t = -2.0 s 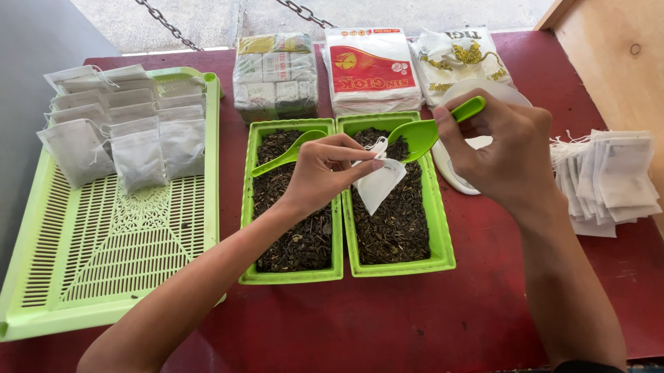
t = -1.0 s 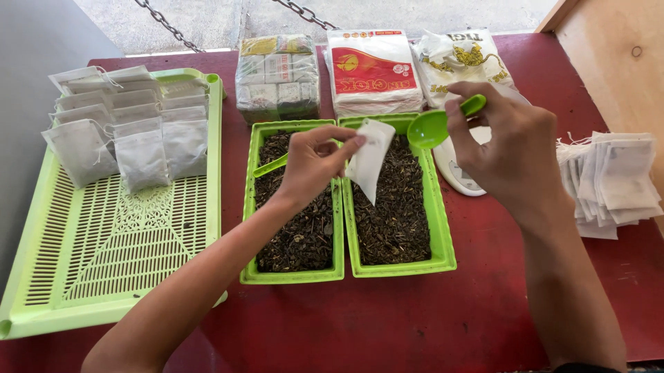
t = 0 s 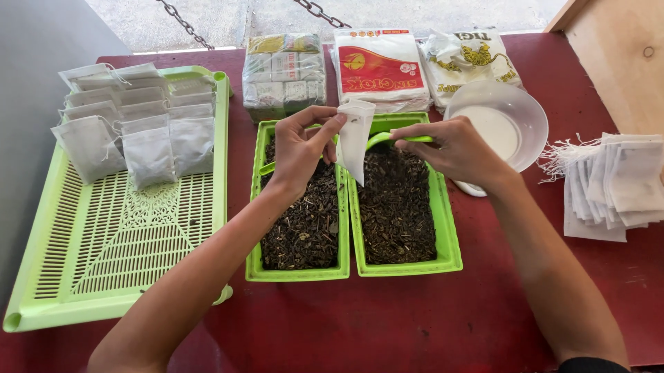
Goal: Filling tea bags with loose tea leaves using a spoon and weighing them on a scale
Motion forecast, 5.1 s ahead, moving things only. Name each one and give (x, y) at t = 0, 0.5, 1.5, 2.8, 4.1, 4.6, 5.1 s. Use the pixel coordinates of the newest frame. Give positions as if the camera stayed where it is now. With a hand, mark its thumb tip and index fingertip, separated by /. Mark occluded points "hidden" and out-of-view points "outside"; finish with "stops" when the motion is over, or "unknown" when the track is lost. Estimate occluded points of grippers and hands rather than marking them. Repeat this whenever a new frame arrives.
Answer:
white drawstring tea bag: (354, 139) (354, 137) (359, 134) (338, 107) (361, 135) stops
green plastic spoon: (394, 138) (419, 166) (401, 220) (438, 138) (411, 129) (409, 131) (406, 142)
left hand: (342, 118)/(343, 113) (345, 115)/(343, 117) (344, 115)/(346, 109) (321, 104)/(318, 92) (345, 118)/(344, 106) stops
right hand: (403, 147)/(389, 139) (432, 180)/(414, 167) (404, 225)/(392, 227) (443, 137)/(430, 129) (410, 127)/(410, 123) (413, 122)/(413, 127) (411, 130)/(410, 136)

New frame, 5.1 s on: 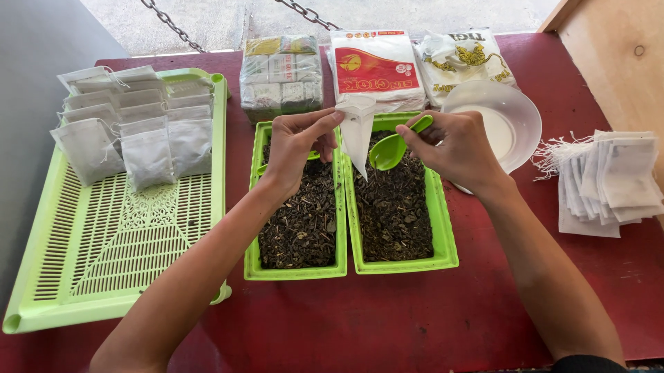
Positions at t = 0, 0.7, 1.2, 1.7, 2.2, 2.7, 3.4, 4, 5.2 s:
white drawstring tea bag: (356, 134) (357, 133) (357, 134) (356, 135) (370, 150) (373, 160) (364, 147) stops
green plastic spoon: (400, 141) (406, 164) (391, 166) (413, 164) (461, 105) (435, 122) (438, 166) (418, 197) (391, 196)
left hand: (340, 116)/(340, 105) (339, 116)/(340, 105) (341, 116)/(340, 105) (343, 120)/(338, 106) (365, 143)/(362, 134) (369, 150)/(369, 138) (357, 132)/(358, 126) (357, 132)/(354, 123) (356, 131)/(353, 123)
right hand: (405, 129)/(405, 135) (408, 146)/(414, 162) (390, 157)/(394, 167) (414, 148)/(414, 154) (467, 79)/(475, 100) (438, 117)/(444, 114) (439, 158)/(441, 160) (407, 188)/(445, 193) (390, 192)/(384, 193)

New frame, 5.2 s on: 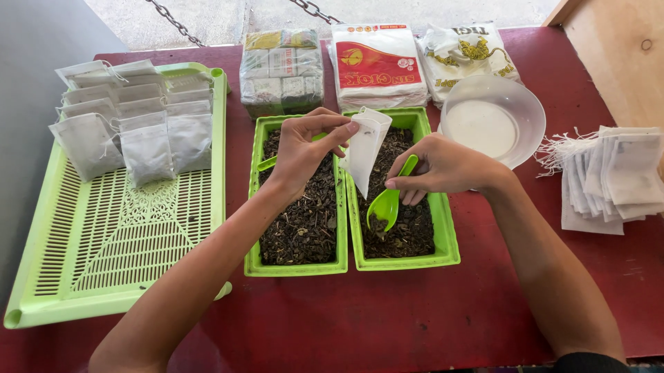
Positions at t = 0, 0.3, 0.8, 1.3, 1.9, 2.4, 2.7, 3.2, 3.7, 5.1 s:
white drawstring tea bag: (365, 148) (366, 149) (373, 149) (376, 158) (377, 154) (374, 153) (377, 147) (379, 155) (374, 143) (373, 139)
green plastic spoon: (392, 193) (391, 214) (431, 163) (445, 118) (416, 135) (396, 148) (397, 146) (399, 146) (434, 111) (431, 221)
left hand: (357, 127)/(354, 118) (358, 129)/(356, 120) (367, 146)/(364, 137) (374, 148)/(373, 142) (381, 155)/(371, 133) (370, 145)/(368, 138) (368, 144)/(361, 142) (374, 149)/(360, 153) (369, 142)/(361, 139) (357, 131)/(364, 118)
right hand: (391, 188)/(385, 190) (391, 206)/(383, 209) (432, 153)/(430, 152) (447, 103)/(448, 110) (417, 128)/(415, 129) (395, 153)/(388, 147) (398, 151)/(389, 144) (396, 152)/(394, 141) (432, 104)/(440, 108) (416, 230)/(442, 219)

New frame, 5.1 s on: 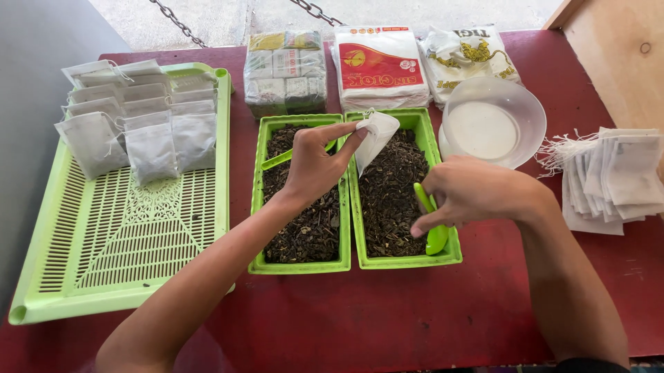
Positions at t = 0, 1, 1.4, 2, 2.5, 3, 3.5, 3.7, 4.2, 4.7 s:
green plastic spoon: (432, 220) (402, 204) (422, 169) (421, 142) (426, 133) (414, 155) (410, 140) (408, 140) (411, 153) (399, 152)
left hand: (359, 131)/(366, 118) (358, 129)/(363, 121) (353, 126)/(361, 117) (360, 133)/(359, 123) (357, 130)/(355, 119) (353, 129)/(353, 115) (345, 128)/(352, 120) (346, 130)/(353, 120) (354, 133)/(360, 120) (355, 133)/(359, 120)
right hand: (418, 229)/(443, 218) (400, 219)/(393, 217) (418, 176)/(417, 181) (424, 153)/(414, 146) (428, 145)/(430, 130) (414, 163)/(416, 163) (415, 148)/(412, 140) (414, 145)/(409, 139) (418, 161)/(417, 157) (401, 160)/(399, 152)

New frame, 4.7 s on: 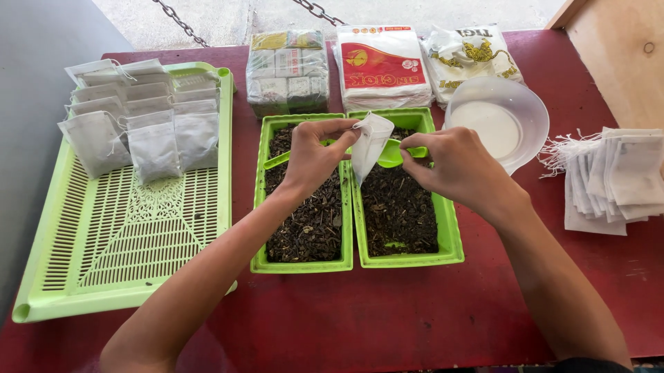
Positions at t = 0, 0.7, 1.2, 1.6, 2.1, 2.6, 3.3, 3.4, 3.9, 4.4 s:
white drawstring tea bag: (369, 145) (368, 139) (380, 147) (382, 150) (380, 147) (378, 160) (377, 156) (378, 153) (368, 136) (370, 144)
green plastic spoon: (403, 152) (419, 136) (455, 108) (450, 110) (442, 119) (423, 146) (422, 143) (430, 130) (443, 139) (430, 133)
left hand: (359, 133)/(363, 120) (354, 127)/(359, 116) (369, 134)/(368, 125) (374, 138)/(373, 132) (373, 136)/(373, 129) (382, 150)/(387, 141) (379, 150)/(380, 142) (376, 144)/(375, 136) (358, 124)/(359, 112) (359, 132)/(361, 127)
right hand: (404, 160)/(403, 152) (422, 138)/(416, 131) (457, 106)/(454, 98) (454, 108)/(448, 99) (440, 125)/(429, 115) (421, 152)/(417, 144) (427, 151)/(415, 140) (424, 139)/(426, 127) (446, 128)/(450, 127) (432, 123)/(435, 129)

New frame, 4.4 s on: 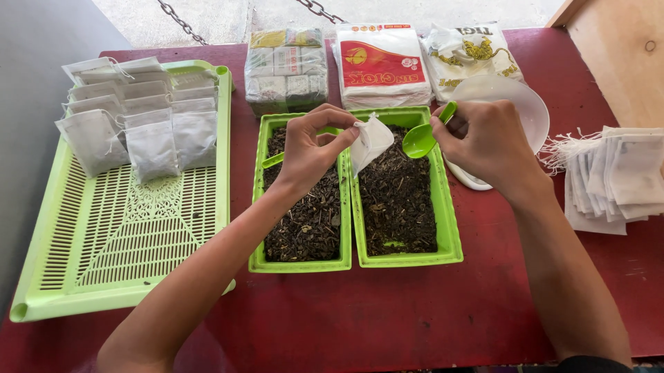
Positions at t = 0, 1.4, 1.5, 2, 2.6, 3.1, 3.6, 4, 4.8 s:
white drawstring tea bag: (369, 143) (368, 145) (368, 146) (379, 150) (379, 154) (383, 161) (382, 154) (365, 130) (386, 122)
green plastic spoon: (430, 132) (423, 142) (423, 140) (450, 112) (457, 109) (439, 120) (428, 124) (444, 117) (404, 160)
left hand: (359, 131)/(360, 125) (361, 131)/(359, 114) (361, 132)/(360, 118) (372, 141)/(368, 130) (375, 143)/(373, 136) (380, 147)/(377, 141) (375, 141)/(373, 133) (350, 119)/(354, 105) (376, 100)/(376, 95)
right hand: (432, 122)/(434, 128) (421, 140)/(420, 142) (423, 135)/(421, 135) (449, 103)/(446, 103) (460, 95)/(457, 104) (439, 115)/(446, 109) (425, 133)/(419, 118) (443, 107)/(453, 75) (403, 137)/(401, 113)

